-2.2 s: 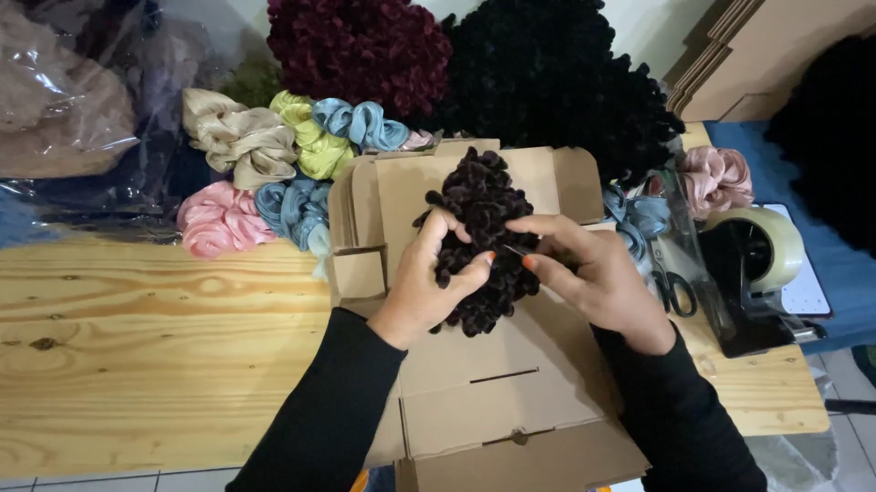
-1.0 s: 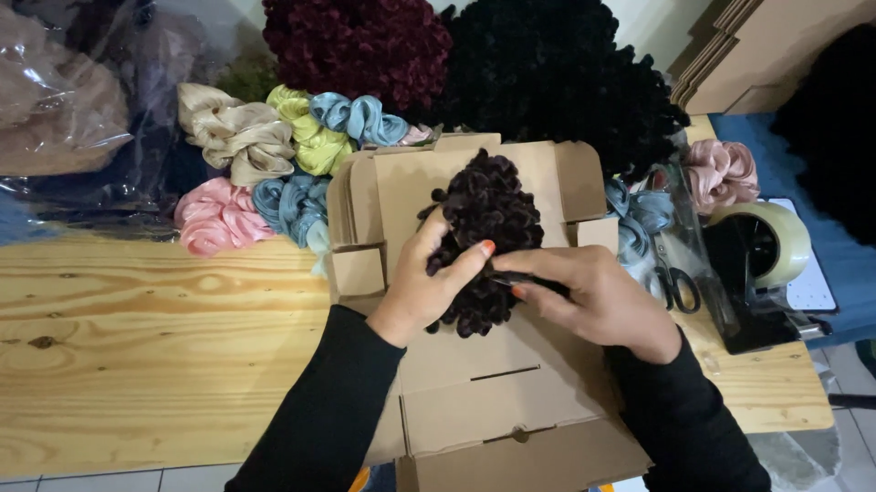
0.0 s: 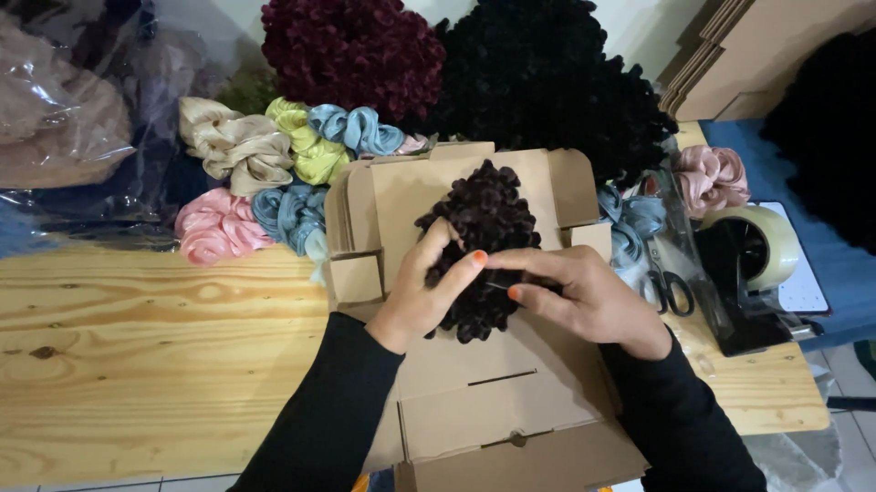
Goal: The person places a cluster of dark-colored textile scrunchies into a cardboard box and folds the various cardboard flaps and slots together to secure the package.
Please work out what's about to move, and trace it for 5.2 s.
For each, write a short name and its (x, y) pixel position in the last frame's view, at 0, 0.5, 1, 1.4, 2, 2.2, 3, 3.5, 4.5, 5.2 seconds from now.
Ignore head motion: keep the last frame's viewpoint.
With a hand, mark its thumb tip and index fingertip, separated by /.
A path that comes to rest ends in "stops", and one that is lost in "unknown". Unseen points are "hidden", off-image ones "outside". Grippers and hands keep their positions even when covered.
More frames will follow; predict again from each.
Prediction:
dark brown fluffy scrunchie: (479, 250) (482, 253) (478, 244) (473, 246) (477, 247) (476, 250) (476, 252) (478, 253) (496, 317) (512, 333)
black thread snips: (524, 283) (532, 250) (544, 248) (520, 275) (546, 246) (535, 260) (533, 251) (534, 254) (542, 347) (572, 351)
left hand: (490, 251)/(476, 238) (493, 268)/(468, 246) (474, 258)/(454, 235) (476, 245)/(456, 224) (469, 255)/(451, 234) (471, 258)/(453, 234) (477, 256)/(457, 232) (480, 259)/(463, 228) (504, 298)/(471, 249) (524, 335)/(486, 296)
right hand: (514, 288)/(482, 259) (533, 250)/(509, 232) (547, 248)/(523, 212) (520, 283)/(489, 249) (546, 252)/(521, 239) (537, 261)/(517, 212) (534, 260)/(511, 237) (537, 265)/(517, 223) (542, 342)/(508, 323) (569, 351)/(543, 331)

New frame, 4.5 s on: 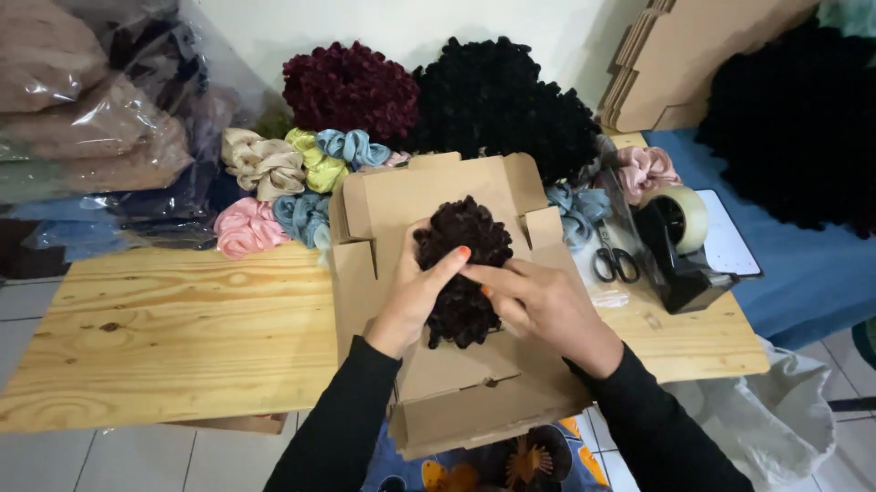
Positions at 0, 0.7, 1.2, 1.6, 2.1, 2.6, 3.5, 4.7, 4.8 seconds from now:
dark brown fluffy scrunchie: (463, 272) (478, 288) (474, 293) (485, 296) (458, 266) (456, 263) (463, 258) stops
black thread snips: (495, 287) (520, 289) (532, 286) (531, 280) (531, 255) (509, 238) (503, 240) (491, 250) (491, 255)
left hand: (465, 252)/(442, 222) (487, 288)/(456, 260) (477, 287)/(460, 257) (498, 288)/(474, 258) (471, 267)/(442, 236) (454, 260)/(433, 237) (467, 255)/(441, 227) stops
right hand: (495, 283)/(468, 269) (518, 290)/(495, 274) (529, 287)/(510, 274) (530, 279)/(507, 264) (527, 257)/(504, 243) (507, 241)/(484, 234) (500, 243)/(477, 234) (496, 257)/(471, 236) (490, 261)/(463, 241)

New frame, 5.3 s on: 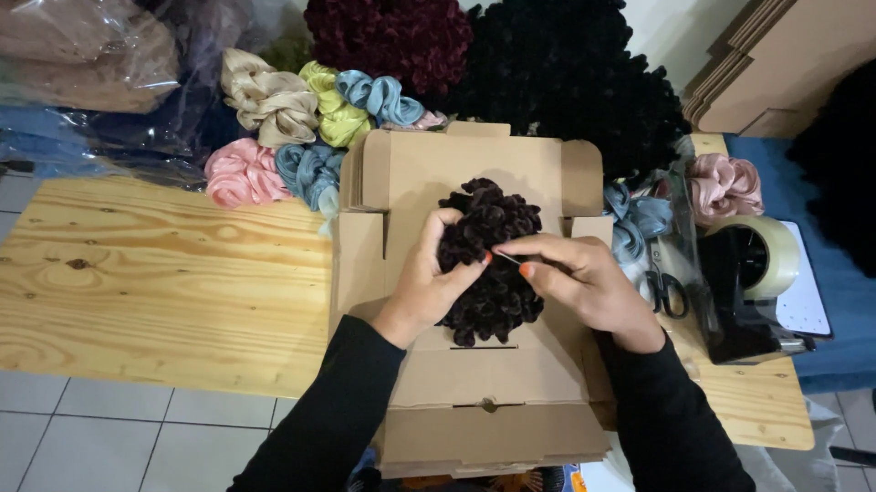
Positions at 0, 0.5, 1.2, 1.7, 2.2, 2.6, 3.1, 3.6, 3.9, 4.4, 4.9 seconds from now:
black thread snips: (527, 262) (538, 256) (536, 260) (534, 262) (530, 259) (536, 258) (533, 267) (534, 257) (520, 286) (530, 258) (538, 264)
left hand: (486, 255)/(468, 221) (479, 253)/(454, 205) (484, 265)/(477, 226) (485, 256)/(471, 247) (481, 265)/(464, 243) (476, 256)/(473, 217) (479, 246)/(475, 250) (490, 252)/(471, 250) (485, 246)/(468, 249) (487, 269)/(472, 254) (471, 259)/(478, 215)
right hand: (527, 266)/(499, 247) (539, 267)/(515, 244) (537, 265)/(513, 244) (533, 268)/(505, 245) (531, 263)/(505, 250) (536, 262)/(511, 245) (530, 268)/(504, 255) (529, 260)/(507, 235) (515, 287)/(486, 271) (531, 260)/(508, 241) (534, 268)/(510, 251)

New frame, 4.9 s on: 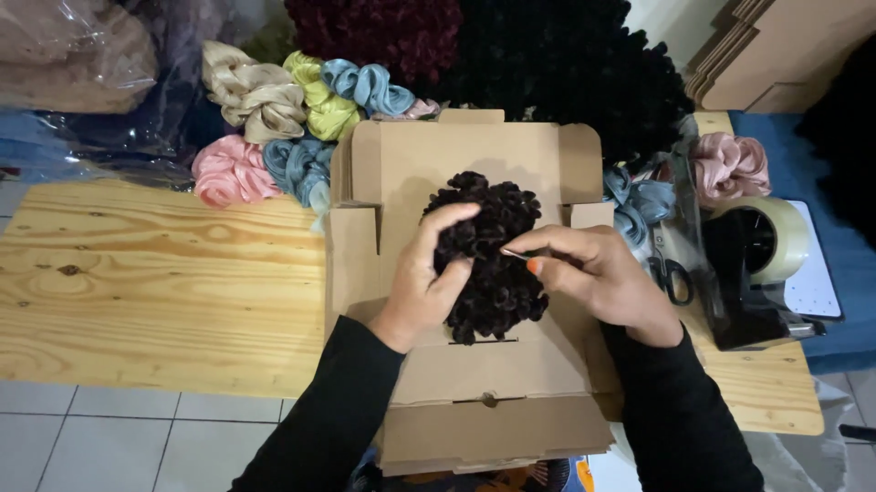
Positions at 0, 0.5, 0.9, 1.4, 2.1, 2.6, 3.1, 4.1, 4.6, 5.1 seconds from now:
black thread snips: (535, 257) (537, 259) (530, 259) (538, 250) (545, 254) (534, 253) (541, 246) (532, 256) (539, 257) (552, 244)
left hand: (466, 253)/(472, 208) (474, 242)/(455, 256) (471, 256)/(458, 235) (472, 256)/(475, 227) (476, 250)/(456, 257) (487, 261)/(476, 244) (461, 242)/(475, 226) (455, 252)/(470, 259) (490, 265)/(466, 270) (478, 261)/(483, 213)
right hand: (531, 261)/(505, 245) (538, 263)/(508, 249) (528, 263)/(499, 250) (540, 256)/(510, 234) (547, 260)/(519, 242) (533, 261)/(506, 244) (542, 250)/(516, 232) (534, 262)/(504, 250) (537, 261)/(509, 250) (557, 251)/(531, 234)

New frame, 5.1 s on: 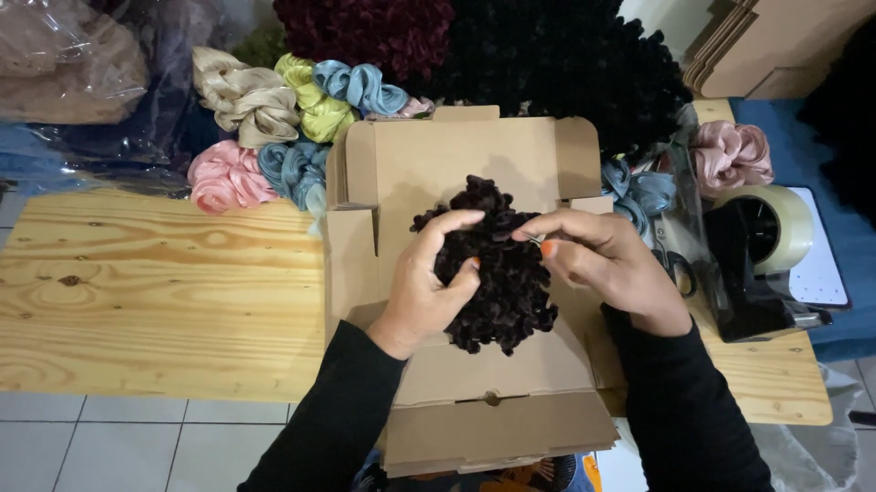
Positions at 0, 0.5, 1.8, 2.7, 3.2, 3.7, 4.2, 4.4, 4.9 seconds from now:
left hand: (475, 260)/(478, 212) (470, 260)/(476, 252) (480, 264)/(479, 224) (457, 257)/(439, 252) (457, 253)/(435, 211) (462, 261)/(466, 248) (463, 258)/(437, 266) (476, 272)/(448, 281) (469, 281)/(482, 254)
right hand: (553, 248)/(527, 231) (539, 254)/(513, 242) (542, 243)/(513, 225) (551, 245)/(522, 231) (545, 250)/(511, 228) (544, 247)/(515, 232) (549, 249)/(517, 232) (543, 243)/(508, 226) (546, 254)/(513, 238)

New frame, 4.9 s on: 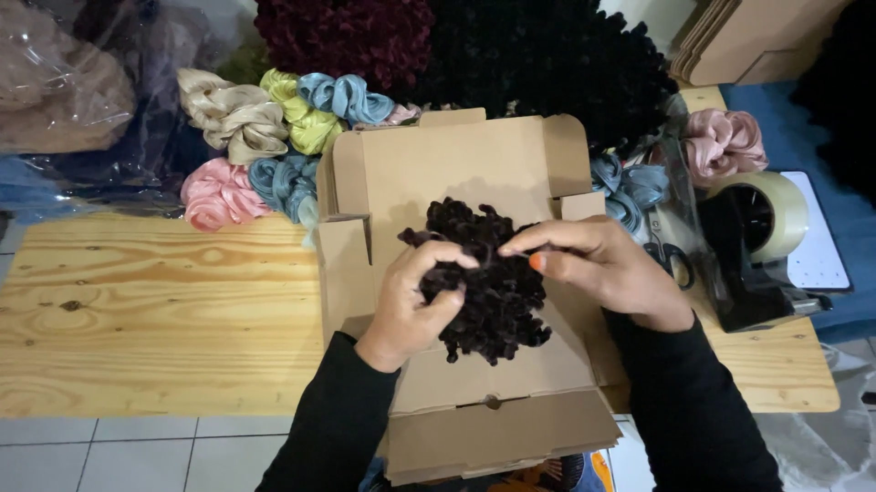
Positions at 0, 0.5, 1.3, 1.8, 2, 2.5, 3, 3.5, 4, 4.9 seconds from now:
dark brown fluffy scrunchie: (479, 279) (441, 274) (454, 293) (487, 287) (486, 285) (463, 309) (477, 311) stops
black thread snips: (541, 251) (628, 226) (617, 261) (623, 275) (626, 281) (633, 296) stops
left hand: (461, 286)/(471, 259) (377, 250)/(374, 235) (376, 272)/(382, 256) (421, 289)/(416, 249) (406, 364)/(380, 286) (439, 469)/(437, 437) (400, 444)/(407, 428) (421, 452)/(426, 433) (424, 451)/(428, 434) (376, 425)/(368, 396)
right hand: (535, 256)/(501, 242) (603, 227)/(610, 204) (600, 278)/(600, 236) (500, 332)/(507, 262) (508, 321)/(503, 263) (488, 351)/(473, 264) (619, 400)/(610, 352) (624, 385)/(625, 343) (633, 383)/(630, 345) (630, 356)/(631, 340)

